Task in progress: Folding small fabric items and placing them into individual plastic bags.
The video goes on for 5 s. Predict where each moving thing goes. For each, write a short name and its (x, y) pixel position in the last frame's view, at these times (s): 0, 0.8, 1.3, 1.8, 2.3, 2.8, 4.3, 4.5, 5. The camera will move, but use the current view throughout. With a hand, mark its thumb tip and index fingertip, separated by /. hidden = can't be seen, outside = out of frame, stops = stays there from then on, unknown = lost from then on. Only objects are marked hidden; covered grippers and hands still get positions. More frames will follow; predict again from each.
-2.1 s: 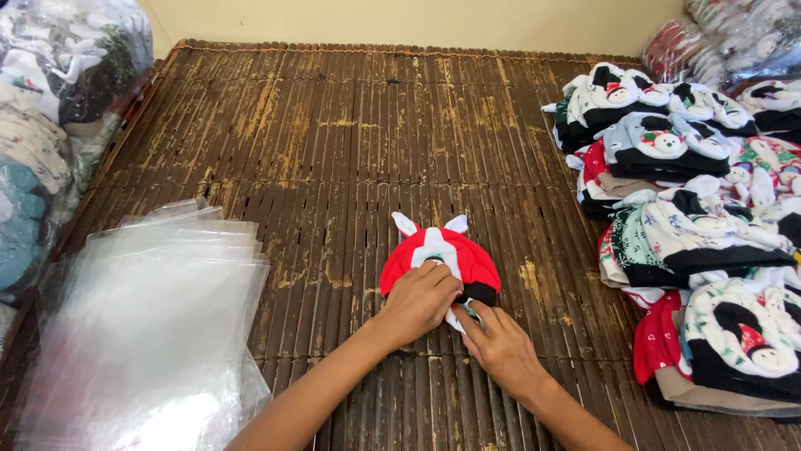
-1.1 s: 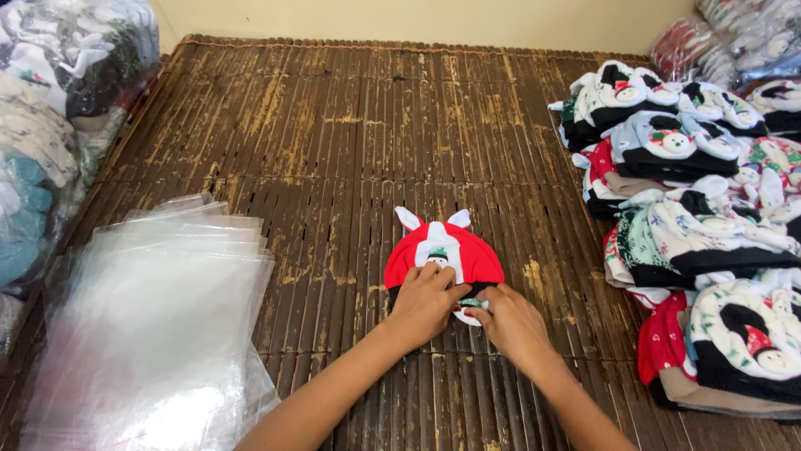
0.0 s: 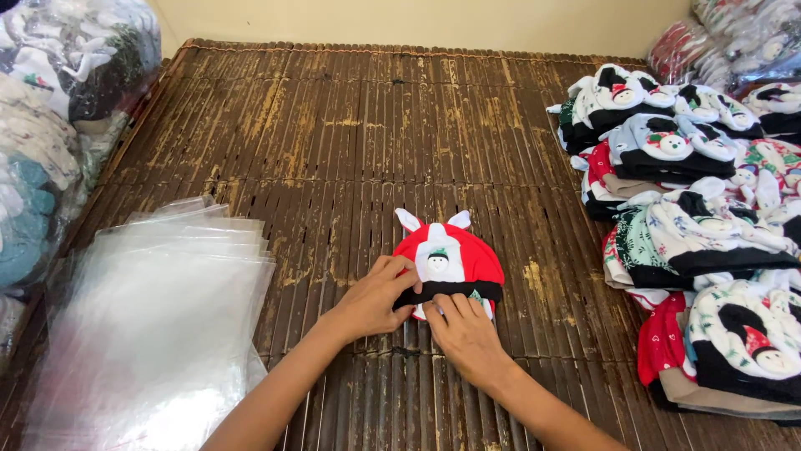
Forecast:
red and white snowman bootie: (479, 304) (479, 304) (479, 304) (479, 304) (479, 304) (479, 304) (472, 312) (474, 312) (470, 322)
clear plastic bag: (150, 345) (150, 345) (150, 345) (150, 345) (150, 345) (153, 340) (415, 215) (405, 214) (396, 216)
left hand: (404, 309)/(415, 291) (406, 301)/(406, 298) (429, 302)/(434, 303) (423, 312)/(426, 306) (382, 270)/(397, 250) (194, 319)/(188, 318) (420, 254)/(428, 251) (430, 274)/(436, 261) (408, 260)/(420, 253)
right hand: (434, 322)/(428, 301) (430, 338)/(424, 318) (480, 311)/(471, 292) (479, 304)/(474, 300) (480, 292)/(476, 281) (498, 294)/(494, 286) (466, 265)/(491, 270) (458, 272)/(481, 265) (446, 278)/(451, 261)

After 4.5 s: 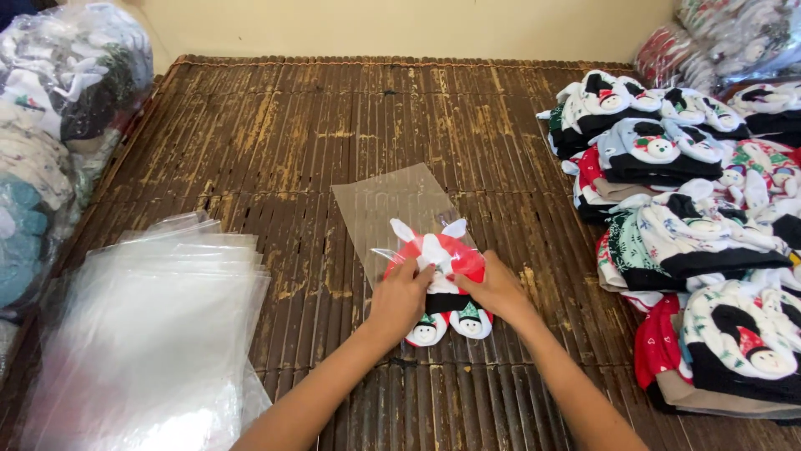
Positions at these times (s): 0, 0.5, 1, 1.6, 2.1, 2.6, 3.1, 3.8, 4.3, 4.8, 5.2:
red baby hat with white ears and black brim: (437, 273) (435, 278) (454, 347) (442, 329) (442, 330) (442, 329) (436, 331) (436, 331) (436, 331) (434, 331) (432, 297)
red and white snowman bootie: (471, 322) (467, 333) (506, 387) (496, 382) (487, 378) (485, 377) (483, 376) (483, 376) (483, 376) (478, 378) (480, 314)
red and white snowman bootie: (425, 330) (417, 335) (458, 410) (443, 394) (442, 392) (440, 394) (436, 399) (436, 399) (436, 399) (431, 398) (457, 352)
clear plastic bag: (398, 225) (389, 228) (395, 246) (383, 254) (371, 250) (374, 244) (363, 250) (375, 238) (391, 246) (390, 245) (368, 248)
left hand: (426, 285)/(431, 271) (403, 271)/(415, 263) (426, 312)/(432, 309) (414, 284)/(426, 280) (422, 281)/(435, 259) (435, 284)/(442, 273) (417, 291)/(424, 273) (438, 293)/(451, 265) (435, 301)/(450, 274) (411, 313)/(415, 283) (413, 301)/(416, 264)
right hand: (453, 282)/(477, 273) (442, 288)/(446, 270) (481, 347)/(470, 314) (419, 347)/(411, 304) (415, 334)/(420, 314) (416, 340)/(406, 317) (442, 280)/(447, 273) (455, 283)/(454, 278) (458, 300)/(445, 293) (466, 352)/(483, 331) (483, 296)/(472, 294)

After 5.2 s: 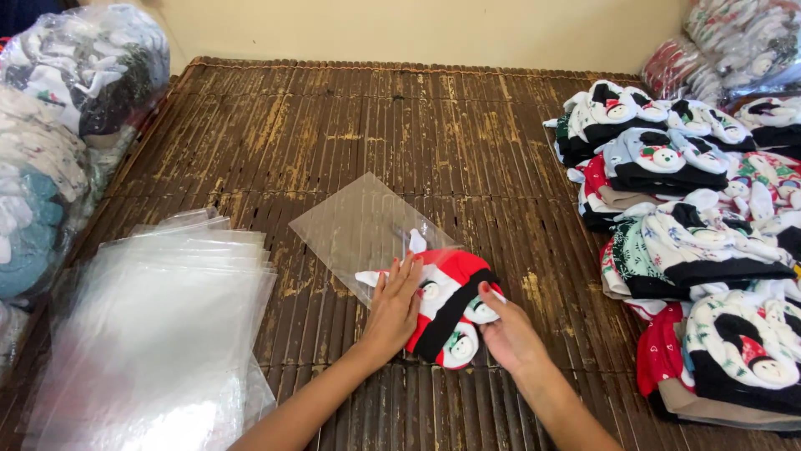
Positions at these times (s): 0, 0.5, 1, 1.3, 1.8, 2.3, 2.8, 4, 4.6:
red baby hat with white ears and black brim: (434, 293) (435, 280) (437, 272) (438, 272) (439, 274) (432, 273) (435, 264) (420, 255) (419, 245)
red and white snowman bootie: (482, 308) (488, 291) (490, 286) (487, 287) (489, 289) (476, 294) hidden hidden (454, 275)
red and white snowman bootie: (458, 346) (459, 331) (461, 326) (459, 326) (462, 324) (453, 319) hidden hidden (408, 287)
clear plastic bag: (373, 242) (369, 243) (372, 243) (374, 252) (386, 249) (412, 254) (430, 255) (420, 271) (422, 267)
left hand: (415, 297)/(419, 260) (424, 288)/(432, 253) (444, 293)/(446, 252) (443, 289)/(453, 246) (455, 300)/(468, 259) (449, 302)/(470, 268) (455, 316)/(480, 290) (450, 310)/(473, 291) (431, 323)/(454, 285)
right hand: (484, 293)/(473, 291) (449, 290)/(490, 274) (458, 287)/(469, 274) (459, 287)/(469, 278) (459, 286)/(468, 276) (464, 286)/(463, 284) (466, 300)/(457, 292) (405, 320)/(418, 272) (402, 316)/(418, 268)

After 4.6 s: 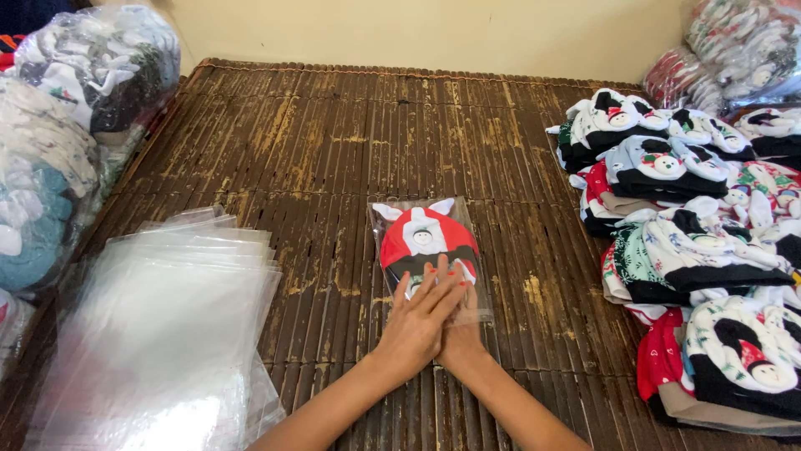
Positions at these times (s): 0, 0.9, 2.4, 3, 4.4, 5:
left hand: (437, 322)/(460, 285) (398, 270)/(412, 244) (389, 267)/(412, 241) (412, 312)/(413, 266) (390, 270)/(403, 247) (387, 274)/(403, 248)
right hand: (408, 315)/(425, 268) (425, 301)/(453, 267) (418, 387)/(416, 353) (427, 332)/(428, 307) (445, 321)/(435, 283) (419, 310)/(428, 269)

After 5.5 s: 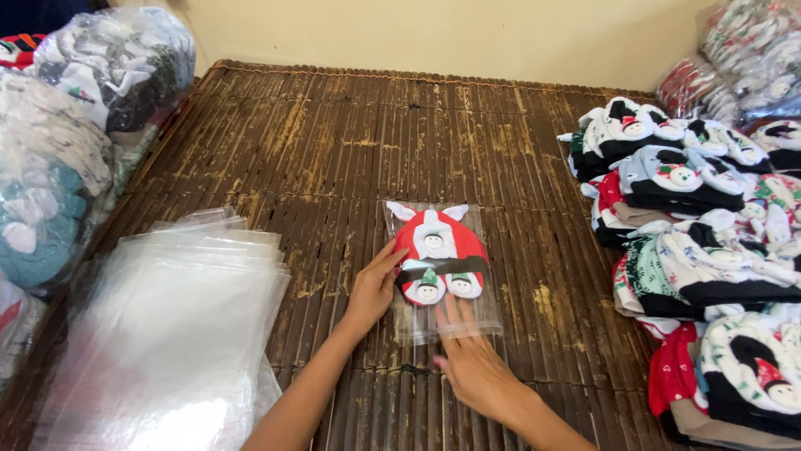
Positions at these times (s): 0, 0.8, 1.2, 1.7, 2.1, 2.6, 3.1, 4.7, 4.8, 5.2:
red baby hat with white ears and black brim: (439, 244) (439, 250) (440, 252) (449, 233) (444, 242) (446, 240) (428, 177) stops
red and white snowman bootie: (464, 284) (466, 289) (463, 293) (475, 261) (466, 283) (466, 282) (447, 210) stops
red and white snowman bootie: (424, 288) (424, 292) (424, 296) (430, 262) (426, 280) (426, 278) (414, 209) stops
clear plastic bag: (442, 271) (443, 277) (439, 278) (450, 244) (445, 252) (446, 250) (428, 185) (434, 188) stops
white patterned baby hat with ears and black brim: (756, 385) (756, 385) (756, 385) (756, 385) (756, 385) (756, 385) (756, 385) hidden (798, 361) (465, 358)
white patterned snowman bootie: (760, 370) (760, 370) (760, 370) (760, 370) (760, 370) (760, 370) (760, 370) hidden outside (443, 374)
left hand: (393, 272)/(410, 248) (384, 299)/(384, 294) (389, 305)/(388, 302) (389, 275)/(392, 274) (382, 292)/(388, 291) (404, 264)/(392, 254) (392, 205)/(385, 198) (410, 275)/(415, 262) (427, 289)/(437, 294) (461, 331)/(443, 309)
right hand: (440, 356)/(439, 309) (503, 297)/(500, 300) (495, 297)/(490, 306) (511, 270)/(504, 269) (501, 302)/(497, 299) (488, 278)/(496, 258) (473, 209)/(464, 189) unknown

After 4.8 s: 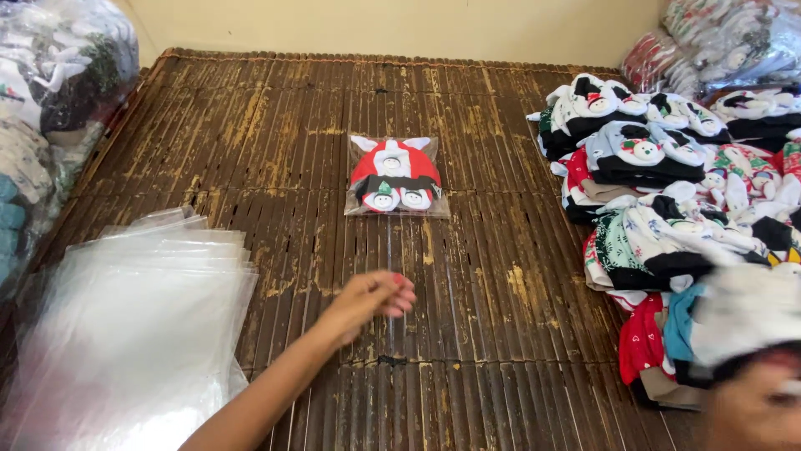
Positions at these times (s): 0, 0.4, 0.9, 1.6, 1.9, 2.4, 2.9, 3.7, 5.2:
white patterned baby hat with ears and black brim: (751, 326) (439, 348) (433, 345) (427, 330) (433, 332) (429, 329) (432, 326) (433, 302) (436, 294)
white patterned snowman bootie: (758, 313) (417, 365) (410, 357) (414, 343) (414, 343) (453, 297) (464, 305) (482, 281) (415, 336)
white patterned snowman bootie: hidden (538, 410) (533, 415) (527, 338) stops
left hand: (398, 281)/(408, 285) (433, 321)/(416, 299) (412, 324)/(415, 291) (413, 307)/(398, 271) (396, 288)/(380, 250) (405, 293)/(410, 268) (423, 368)/(427, 359) (421, 321)/(422, 313) (421, 313)/(425, 291)
right hand: (785, 371)/(781, 388) (440, 401)/(427, 358) (510, 369)/(517, 371) (447, 291)/(456, 288) (458, 293)/(460, 275) (478, 288)/(471, 293) (475, 303)/(490, 299) (503, 283)/(517, 276) (425, 348)/(420, 329)

